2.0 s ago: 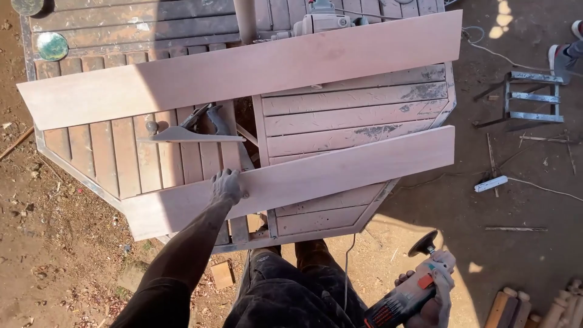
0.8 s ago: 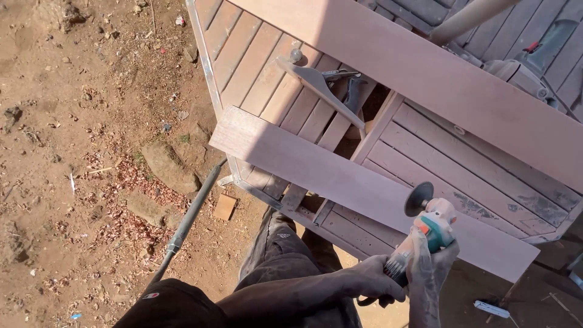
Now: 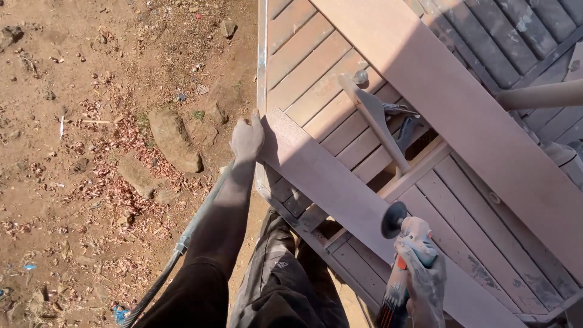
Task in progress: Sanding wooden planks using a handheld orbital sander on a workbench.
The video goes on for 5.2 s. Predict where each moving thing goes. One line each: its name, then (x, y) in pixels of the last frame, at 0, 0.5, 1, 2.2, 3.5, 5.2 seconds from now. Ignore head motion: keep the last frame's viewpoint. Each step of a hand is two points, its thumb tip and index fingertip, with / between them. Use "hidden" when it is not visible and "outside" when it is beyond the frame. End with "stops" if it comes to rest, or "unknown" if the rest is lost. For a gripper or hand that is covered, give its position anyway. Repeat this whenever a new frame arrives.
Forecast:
angle grinder with sanding disc: (407, 260) (358, 203) (320, 153) (374, 212) (468, 326) outside
narrow wooden plank: (364, 214) (358, 214) (359, 213) (369, 226) (364, 225) (351, 215)
left hand: (252, 111)/(240, 121) (243, 123)/(256, 141) (251, 127)/(255, 138) (250, 129)/(253, 141) (356, 218)/(365, 201) (359, 232)/(375, 195)
right hand: (398, 243)/(418, 244) (337, 188)/(363, 183) (292, 140)/(324, 123) (352, 198)/(384, 191) (470, 304)/(475, 314) outside

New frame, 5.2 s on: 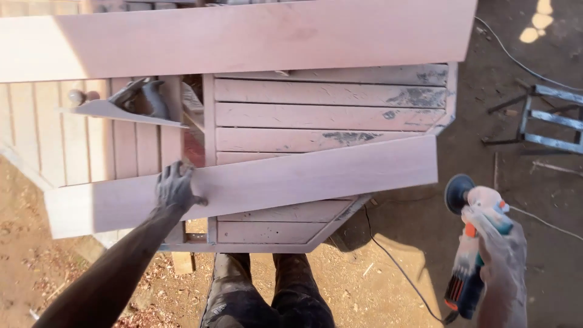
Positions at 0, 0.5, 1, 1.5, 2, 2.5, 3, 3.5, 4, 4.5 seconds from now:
angle grinder with sanding disc: (475, 241) (369, 220) (303, 206) (30, 254) (7, 254) (49, 243) (219, 220) (338, 238) (306, 236) (243, 228)
narrow wooden plank: (255, 184) (243, 184) (175, 203) (160, 207) (140, 211) (173, 197) (210, 193) (236, 176) (258, 181) (261, 182)
left hand: (208, 204)/(189, 165) (67, 221)/(38, 244) (34, 219)/(58, 225) (55, 218)/(80, 219) (50, 217)/(76, 216) (79, 221)/(90, 207) (86, 250)/(77, 213) (48, 188)/(26, 206) (149, 216)/(151, 193) (151, 226)/(155, 199)

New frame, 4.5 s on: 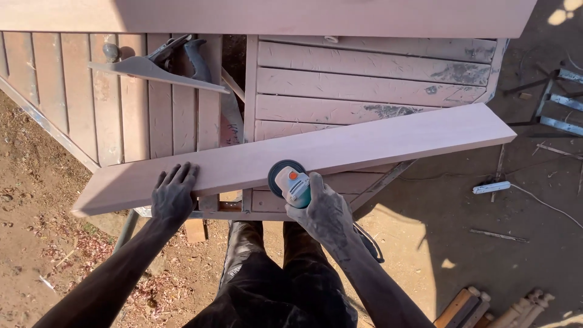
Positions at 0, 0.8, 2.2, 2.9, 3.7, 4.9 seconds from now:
angle grinder with sanding disc: (305, 199) (569, 168) (357, 186) (145, 177) (249, 147) (348, 172)
narrow wooden plank: (301, 155) (294, 157) (301, 129) (277, 144) (267, 149) (334, 140)
left hand: (193, 195)/(196, 168) (183, 196)/(194, 165) (130, 162)/(146, 175) (125, 192)/(158, 173) (101, 193)/(139, 176) (199, 187)/(192, 173)
right hand: (290, 205)/(310, 180) (548, 155)/outside (342, 181)/(350, 173) (132, 193)/(148, 159) (231, 157)/(256, 132) (331, 182)/(360, 164)

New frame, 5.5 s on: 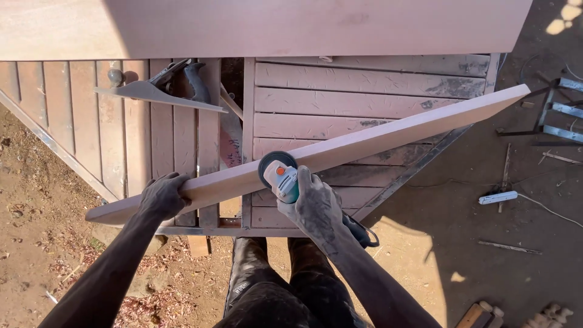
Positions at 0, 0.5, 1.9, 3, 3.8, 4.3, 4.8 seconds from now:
angle grinder with sanding disc: (296, 191) (468, 137) (435, 229) (190, 237) (212, 226) (372, 187) (438, 216)
narrow wooden plank: (314, 157) (295, 158) (362, 131) (263, 171) (267, 166) (317, 142) (349, 120)
left hand: (191, 203)/(193, 180) (186, 200)/(182, 187) (230, 195)/(202, 173) (166, 201)/(175, 207) (170, 200)/(177, 208) (173, 198)/(184, 202) (198, 213)/(167, 187)
right hand: (286, 197)/(300, 171) (444, 145)/(480, 135) (435, 217)/(444, 214) (178, 258)/(197, 221) (203, 246)/(216, 208) (342, 179)/(385, 167) (421, 195)/(447, 193)

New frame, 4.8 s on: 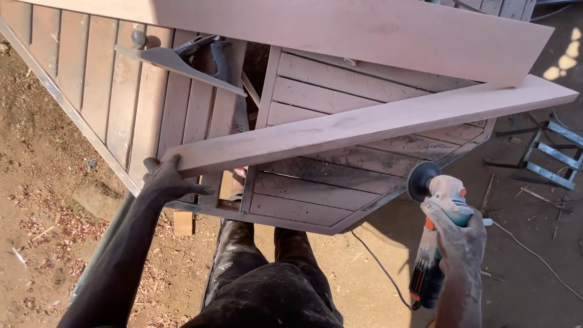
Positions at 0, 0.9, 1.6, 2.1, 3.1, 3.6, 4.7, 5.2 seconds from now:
angle grinder with sanding disc: (440, 226) (334, 189) (399, 176) (569, 147) (393, 150) (272, 153) (313, 228) (352, 277)
narrow wooden plank: (369, 125) (351, 141) (350, 146) (348, 145) (307, 104) (162, 111) (270, 141) (318, 147)
left hand: (210, 190)/(180, 160) (195, 202)/(214, 173) (194, 201)/(211, 173) (193, 206)/(215, 172) (121, 106)/(109, 115) (109, 111)/(119, 120) (148, 156)/(131, 160) (151, 184)/(141, 190)
right hand: (428, 205)/(451, 206) (316, 197)/(345, 183) (382, 183)/(410, 173) (550, 134)/outside unknown

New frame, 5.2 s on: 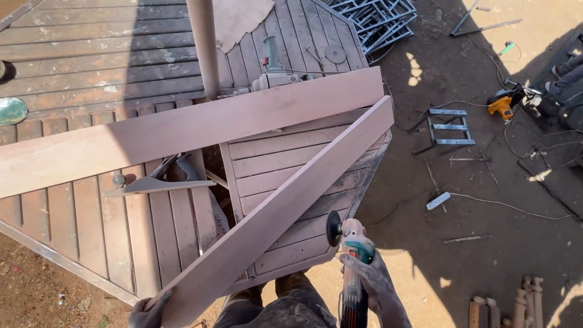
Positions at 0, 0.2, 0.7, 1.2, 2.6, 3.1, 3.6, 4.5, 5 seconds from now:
angle grinder with sanding disc: (353, 264) (354, 269) (345, 273) (360, 285) hidden hidden (348, 267) (347, 274) (355, 279)
narrow wooden plank: (287, 193) (279, 199) (258, 215) (267, 206) (278, 201) stops
wide long wooden plank: (200, 126) (200, 126) (200, 126) (200, 126) (200, 126) (193, 131) (222, 150) (249, 189) (255, 216)
right hand: (339, 256)/(351, 243) (340, 259)/(353, 246) (333, 262)/(343, 244) (348, 272)/(359, 255) unknown

